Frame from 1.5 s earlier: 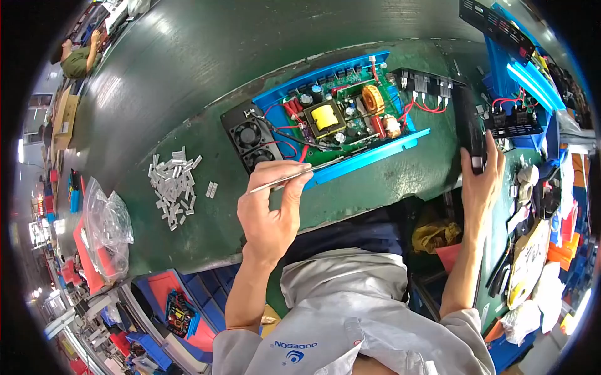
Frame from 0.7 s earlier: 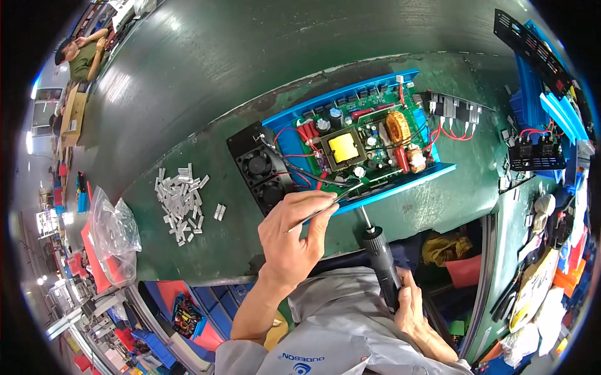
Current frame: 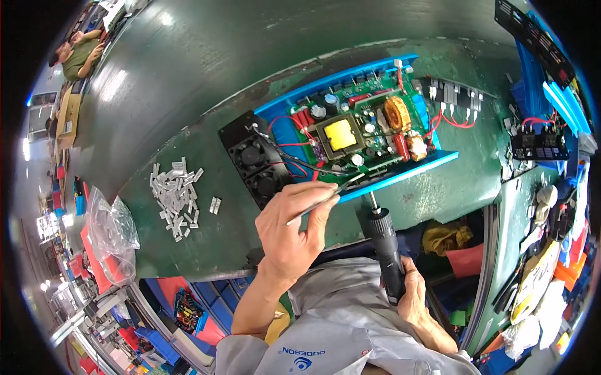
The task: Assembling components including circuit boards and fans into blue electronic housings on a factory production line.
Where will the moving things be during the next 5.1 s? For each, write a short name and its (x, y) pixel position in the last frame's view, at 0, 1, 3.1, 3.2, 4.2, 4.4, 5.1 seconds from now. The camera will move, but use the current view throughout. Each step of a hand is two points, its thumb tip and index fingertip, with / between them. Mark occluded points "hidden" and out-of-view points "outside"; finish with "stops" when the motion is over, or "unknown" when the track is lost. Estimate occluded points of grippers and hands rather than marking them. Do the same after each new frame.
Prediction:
blue housing with circuit board: (351, 131) (351, 131) (354, 130) (352, 130) (389, 139) (383, 150) (373, 131)
black electric screwdriver: (386, 248) (381, 245) (383, 256) (383, 257) (513, 147) stops
metal tweezers: (319, 202) (296, 181) (346, 227) (347, 225) (333, 192) (330, 186) hidden
left hand: (329, 197)/(323, 190) (301, 180)/(285, 174) (336, 211)/(342, 187) (335, 210)/(341, 188) (344, 131)/(345, 180) (344, 170)/(362, 213) (304, 227)/(330, 222)
right hand: (409, 271)/(386, 256) (396, 264)/(375, 253) (407, 260)/(359, 272) (408, 259)/(361, 272) (480, 218)/(498, 194) (466, 218)/(484, 192) (482, 134)/(489, 112)

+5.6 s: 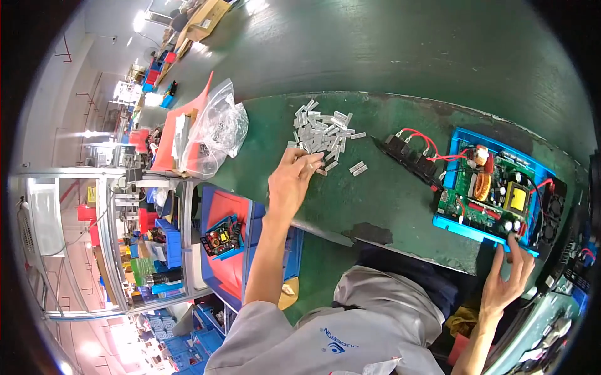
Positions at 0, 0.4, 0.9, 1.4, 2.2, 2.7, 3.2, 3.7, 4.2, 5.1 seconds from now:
black electric screwdriver: (571, 239) (571, 239) (571, 239) (571, 239) (552, 281) (470, 294) (479, 292) (477, 299) (479, 302) (476, 305)
metal tweezers: hidden hidden (426, 244) (467, 232) (475, 208) (485, 201) (485, 199) (487, 225) (486, 234) (492, 249)
small metal clip: (317, 161) (342, 187) (475, 266) (490, 262) (495, 225) (494, 212) (501, 223) (507, 235) hidden hidden
left hand: (314, 166)/(315, 155) (350, 190)/(348, 183) (457, 238)/(460, 233) (472, 245)/(474, 231) (480, 214)/(482, 206) (487, 205)/(490, 195) (489, 203)/(492, 192) (489, 229)/(494, 223) (490, 234)/(498, 228) (493, 236)/(511, 226)
right hand: (503, 250)/(513, 236) (473, 272)/(481, 259) (474, 271)/(481, 260) (491, 265)/(493, 253) (524, 291)/(550, 287) (432, 319)/(456, 300) (449, 315)/(464, 295) (477, 318)/(443, 304) (482, 319)/(441, 311) (473, 328)/(439, 311)

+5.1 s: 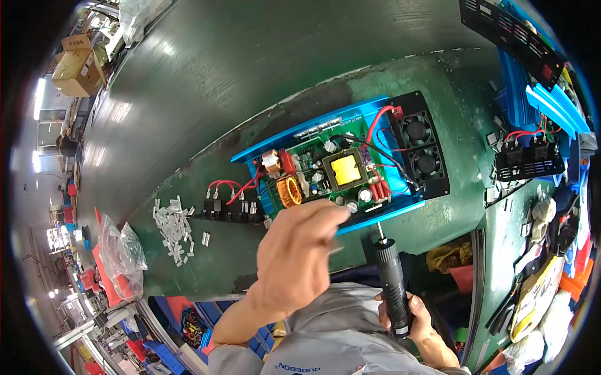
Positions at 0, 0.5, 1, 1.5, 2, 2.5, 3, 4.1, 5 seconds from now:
black electric screwdriver: (393, 283) (390, 280) (448, 258) (476, 234) (463, 152) (463, 152) (463, 152) (362, 276) (365, 282)
metal tweezers: (333, 250) (369, 255) (297, 256) (289, 261) (281, 266) (273, 271) (297, 232) (281, 208) (286, 201)
small metal clip: hidden hidden hidden (191, 244) (251, 249) (357, 249) (353, 247) (319, 207) (326, 200)
left hand: (333, 231)/(341, 213) (348, 237)/(360, 209) (280, 234)/(272, 227) (191, 252)/(185, 248) (296, 282)/(307, 280) (240, 260)/(302, 261) (303, 248)/(306, 230) (298, 210)/(296, 200) (303, 205)/(294, 194)
right hand: (413, 298)/(372, 297) (414, 285)/(373, 288) (461, 274)/(439, 256) (488, 179)/(500, 156) (309, 288)/(310, 273) (361, 249)/(358, 244) (364, 245)/(356, 233) (358, 312)/(369, 287) (396, 283)/(353, 293)

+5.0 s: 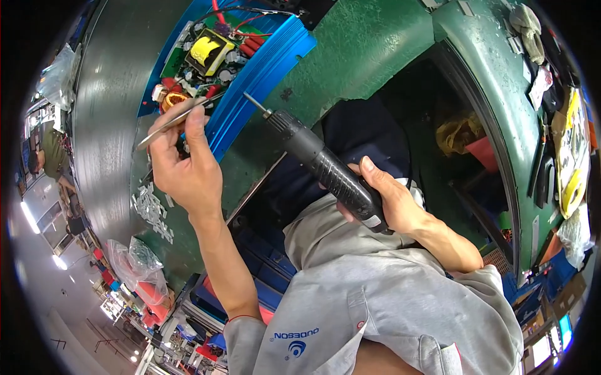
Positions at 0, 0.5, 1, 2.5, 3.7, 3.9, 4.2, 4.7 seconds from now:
blue housing with circuit board: (224, 73) (224, 73) (224, 73) (216, 78) (210, 73) stops
black electric screwdriver: (321, 167) (331, 167) (344, 166) (349, 168) (381, 133) (380, 129) (386, 130) (315, 181)
metal tweezers: (178, 119) (202, 129) (208, 133) (255, 140) (178, 197) (183, 212) stops
small metal clip: (218, 96) (228, 103) (223, 94) hidden hidden hidden hidden hidden
small metal clip: hidden hidden hidden hidden (161, 240) (161, 240) (172, 230) (142, 186)
left hand: (193, 112)/(182, 108) (213, 124)/(201, 120) (220, 120)/(203, 112) (242, 138)/(234, 111) (187, 192)/(177, 188) (177, 214)/(167, 209) (175, 234)/(170, 231) (142, 197)/(139, 184)
right hand: (366, 154)/(326, 191) (379, 167)/(346, 190) (391, 158)/(349, 201) (371, 195)/(370, 182) (421, 147)/(387, 146) (420, 145)/(388, 141) (421, 143)/(388, 142) (354, 198)/(340, 179)

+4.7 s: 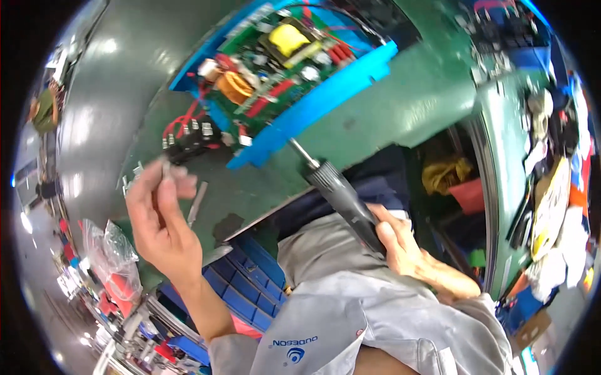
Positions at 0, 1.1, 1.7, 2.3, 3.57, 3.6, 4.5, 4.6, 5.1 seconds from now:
black electric screwdriver: (346, 204) (348, 193) (349, 202) (338, 204) (352, 200) (352, 198) (363, 182) (365, 185) (360, 191)
small metal clip: (169, 169) (260, 119) (260, 115) hidden hidden hidden hidden hidden hidden
small metal clip: hidden hidden hidden hidden (145, 238) (141, 229) (272, 96) (272, 96) (293, 107)
left hand: (162, 182)/(160, 165) (240, 123)/(242, 114) (236, 120)/(244, 111) (258, 162)/(269, 136) (143, 235)/(144, 231) (138, 230)/(139, 224) (257, 100)/(259, 89) (256, 101)/(255, 92) (272, 124)/(276, 109)
right hand: (375, 225)/(360, 205) (364, 215)/(348, 199) (373, 198)/(338, 229) (386, 206)/(342, 229) (397, 216)/(367, 210) (393, 216)/(365, 208) (380, 198)/(349, 196) (384, 193)/(348, 209) (396, 192)/(348, 228)

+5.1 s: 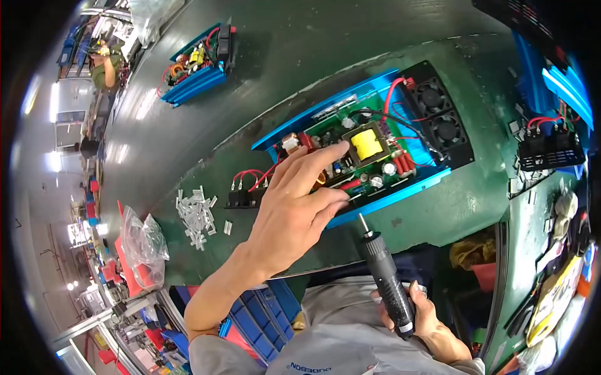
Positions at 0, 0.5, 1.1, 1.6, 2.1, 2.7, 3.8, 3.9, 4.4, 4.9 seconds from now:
blue housing with circuit board: (349, 152) (345, 153) (272, 19) (144, 33) stops
blue housing with circuit board: (194, 70) (194, 70) (194, 70) (171, 93) (189, 91) (347, 159) (327, 192) stops
black electric screwdriver: (387, 279) (385, 274) (381, 279) (378, 277) (409, 281) (487, 234) (478, 98) stops
black dual-fan panel: (224, 42) (224, 42) (224, 42) (197, 73) (215, 83) (297, 225) (242, 211) (242, 211) (246, 220) (240, 216)
black vented socket panel: hidden hidden hidden hidden (157, 95) (394, 45) (467, 154) (467, 143) (355, 133) (355, 133)
left hand: (333, 207)/(339, 196) (334, 231)/(346, 206) (280, 34)/(275, 29) (171, 94)/(180, 102) (180, 104)/(196, 113) (293, 160)/(284, 153) (235, 200)/(224, 176) (233, 211)/(214, 192) (264, 236)/(228, 226) (265, 232)/(229, 223)
right hand: (417, 278)/(369, 296) (417, 284)/(372, 291) (421, 285)/(393, 277) (414, 287)/(394, 275) (438, 288)/(414, 273) (495, 244)/(482, 233) (463, 185)/(481, 149) (462, 174)/(487, 137) (342, 207)/(319, 157) (333, 207)/(313, 202)

